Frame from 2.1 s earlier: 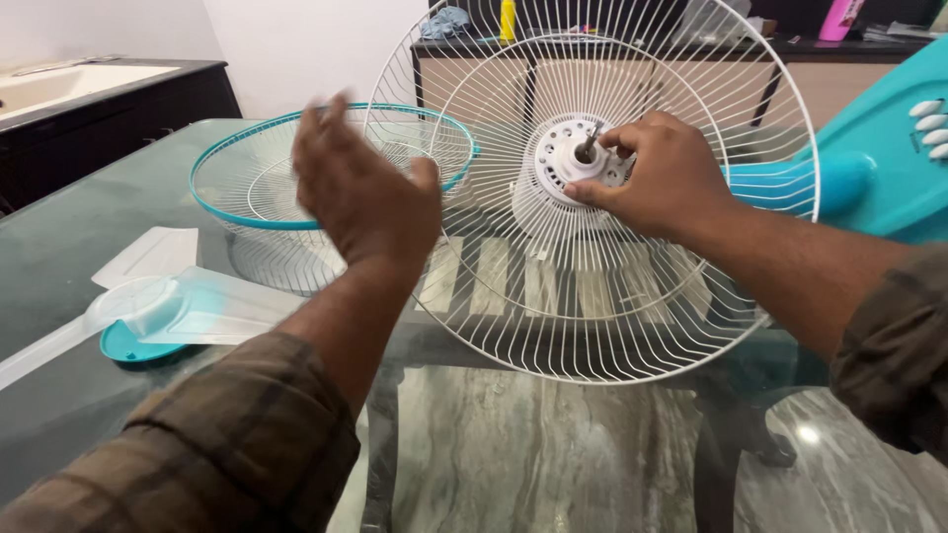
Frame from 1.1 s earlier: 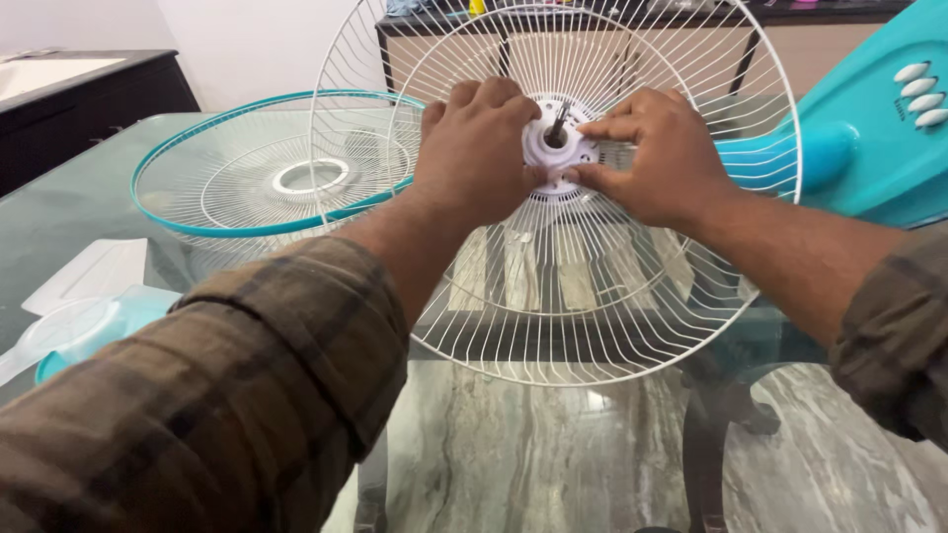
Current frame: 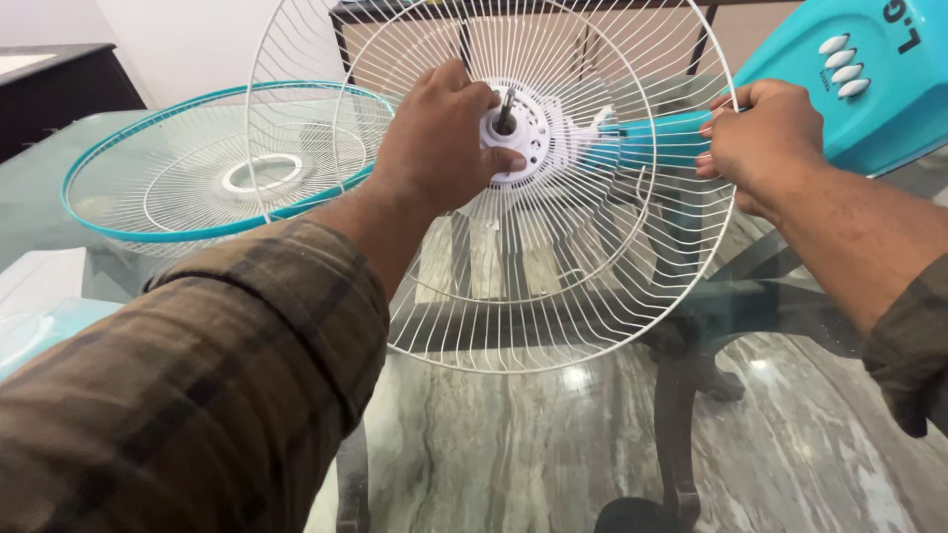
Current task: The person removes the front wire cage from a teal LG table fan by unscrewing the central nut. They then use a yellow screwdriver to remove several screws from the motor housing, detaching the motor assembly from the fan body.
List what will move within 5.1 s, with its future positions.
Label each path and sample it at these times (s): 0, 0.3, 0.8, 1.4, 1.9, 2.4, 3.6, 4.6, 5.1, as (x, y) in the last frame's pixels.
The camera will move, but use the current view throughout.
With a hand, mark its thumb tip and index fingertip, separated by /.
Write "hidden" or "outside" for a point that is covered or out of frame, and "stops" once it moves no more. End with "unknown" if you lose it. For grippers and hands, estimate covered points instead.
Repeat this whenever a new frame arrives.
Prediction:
left hand: (525, 171)/(490, 111) (543, 151)/(486, 126) (505, 159)/(498, 67) (475, 162)/(519, 83) (514, 155)/(485, 80) (498, 165)/(481, 91) (537, 192)/(477, 176) (485, 168)/(479, 49) (508, 170)/(479, 76)

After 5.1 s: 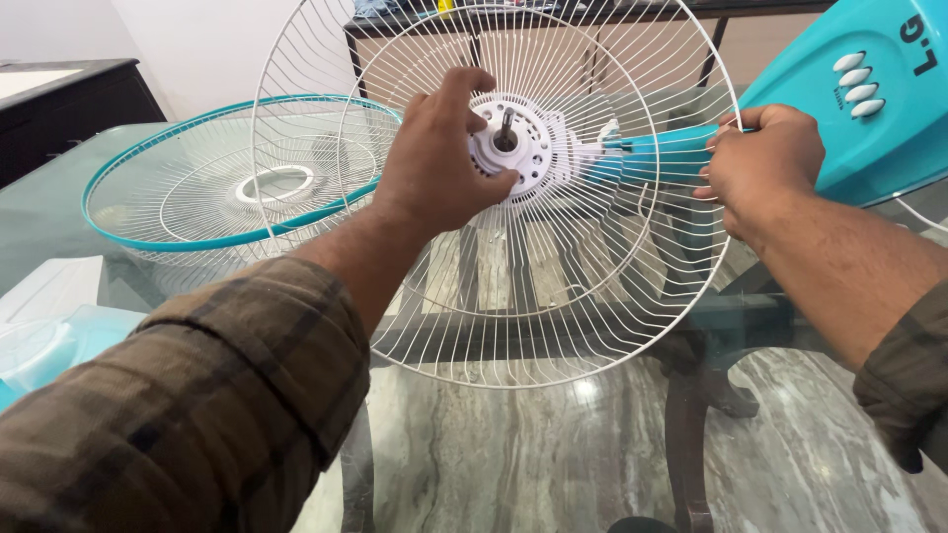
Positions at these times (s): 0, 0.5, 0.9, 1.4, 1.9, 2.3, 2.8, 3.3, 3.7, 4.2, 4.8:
left hand: (514, 180)/(486, 87) (524, 168)/(485, 119) (527, 167)/(487, 106) (515, 166)/(500, 107) (525, 159)/(486, 85) (506, 152)/(472, 86) (539, 175)/(475, 97) (531, 175)/(477, 160) (521, 171)/(465, 171) (516, 183)/(468, 165) (520, 163)/(503, 85)
right hand: (716, 137)/(718, 132) (719, 135)/(716, 132) (728, 140)/(679, 173) (677, 235)/(644, 223) (687, 223)/(664, 223) (686, 223)/(663, 222) (682, 224)/(663, 224) stops

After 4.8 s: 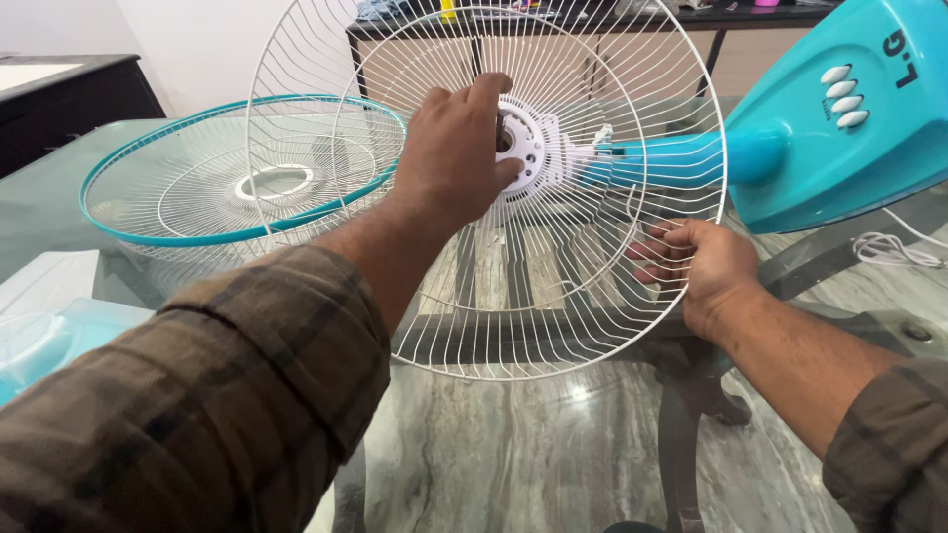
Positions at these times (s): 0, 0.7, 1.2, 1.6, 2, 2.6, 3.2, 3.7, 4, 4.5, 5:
white plastic ring nut: (505, 141) (501, 145) (495, 145) (496, 144) (494, 146) (497, 146) (500, 145) (502, 140) (497, 143) (506, 125) (455, 29)
left hand: (518, 167)/(503, 90) (509, 175)/(498, 104) (490, 179)/(500, 108) (481, 180)/(516, 84) (508, 179)/(499, 95) (485, 178)/(547, 117) (508, 181)/(511, 79) (514, 178)/(490, 107) (492, 177)/(501, 95) (508, 157)/(511, 81) (467, 59)/outside

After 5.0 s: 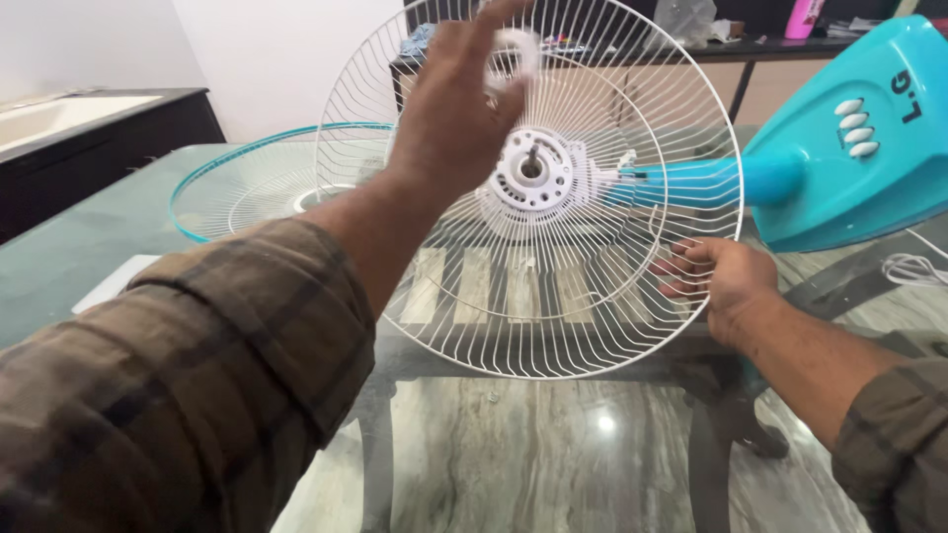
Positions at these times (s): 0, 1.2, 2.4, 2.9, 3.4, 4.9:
white wire fan cage: (530, 170) (530, 175) (547, 176) (506, 122) (532, 126) outside
left hand: (519, 87)/(510, 18) (340, 188)/(344, 184) (330, 177)/(335, 176) (307, 193)/(324, 199) (330, 190)/(352, 198) (374, 205)/(362, 220)
right hand: (695, 254)/(681, 250) (753, 198)/(731, 220) (812, 216)/(837, 228) (816, 253)/(817, 255) (771, 76)/(648, 113) outside

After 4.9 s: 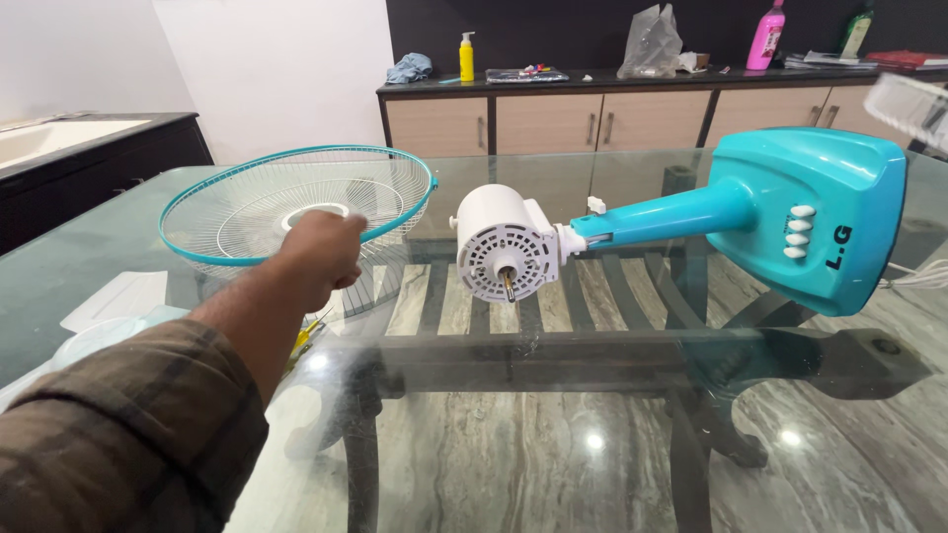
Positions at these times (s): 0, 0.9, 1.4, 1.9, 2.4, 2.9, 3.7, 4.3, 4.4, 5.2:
white wire fan cage: (911, 107) hidden hidden hidden hidden hidden hidden (870, 227) stops
white plastic ring nut: hidden (327, 282) (353, 264) (476, 249) (336, 289) (320, 305) (310, 297) stops
left hand: (361, 218)/(350, 233) (352, 301)/(314, 269) (385, 285)/(359, 240) (487, 261)/(474, 218) (341, 283)/(339, 277) (312, 313)/(304, 306) (417, 283)/(397, 272) (513, 297)/(524, 285) (516, 293)/(526, 281) (531, 141)/(517, 165)

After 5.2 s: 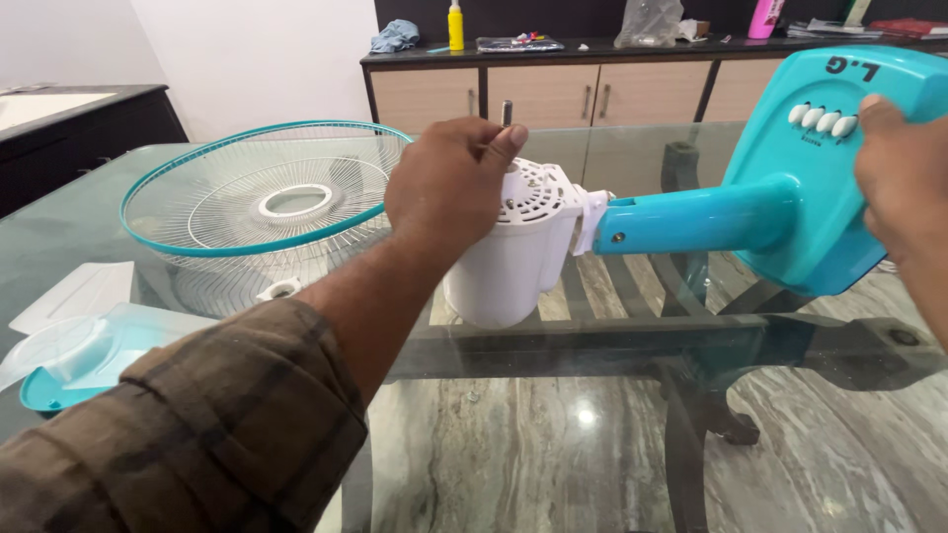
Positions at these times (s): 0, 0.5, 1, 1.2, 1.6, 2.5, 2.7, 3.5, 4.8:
yellow screwdriver: (265, 359) (265, 359) (265, 359) (261, 371) (251, 394) (339, 313) (426, 269) (617, 127) (574, 120)
left hand: (517, 130)/(502, 156) (458, 165)/(454, 158) (412, 191)/(425, 196) (390, 226)/(386, 242) (291, 309)/(284, 314) (347, 258)/(324, 222) (406, 239)/(379, 205) (477, 207)/(435, 190) (537, 224)/(459, 176)
right hand: (846, 118)/(912, 111) (629, 222)/(647, 163) (602, 232)/(613, 184) (597, 230)/(609, 183) (580, 216)/(601, 174) (546, 273)/(558, 227) (507, 312)/(510, 242) (643, 94)/(618, 117) (562, 112)/(578, 88)

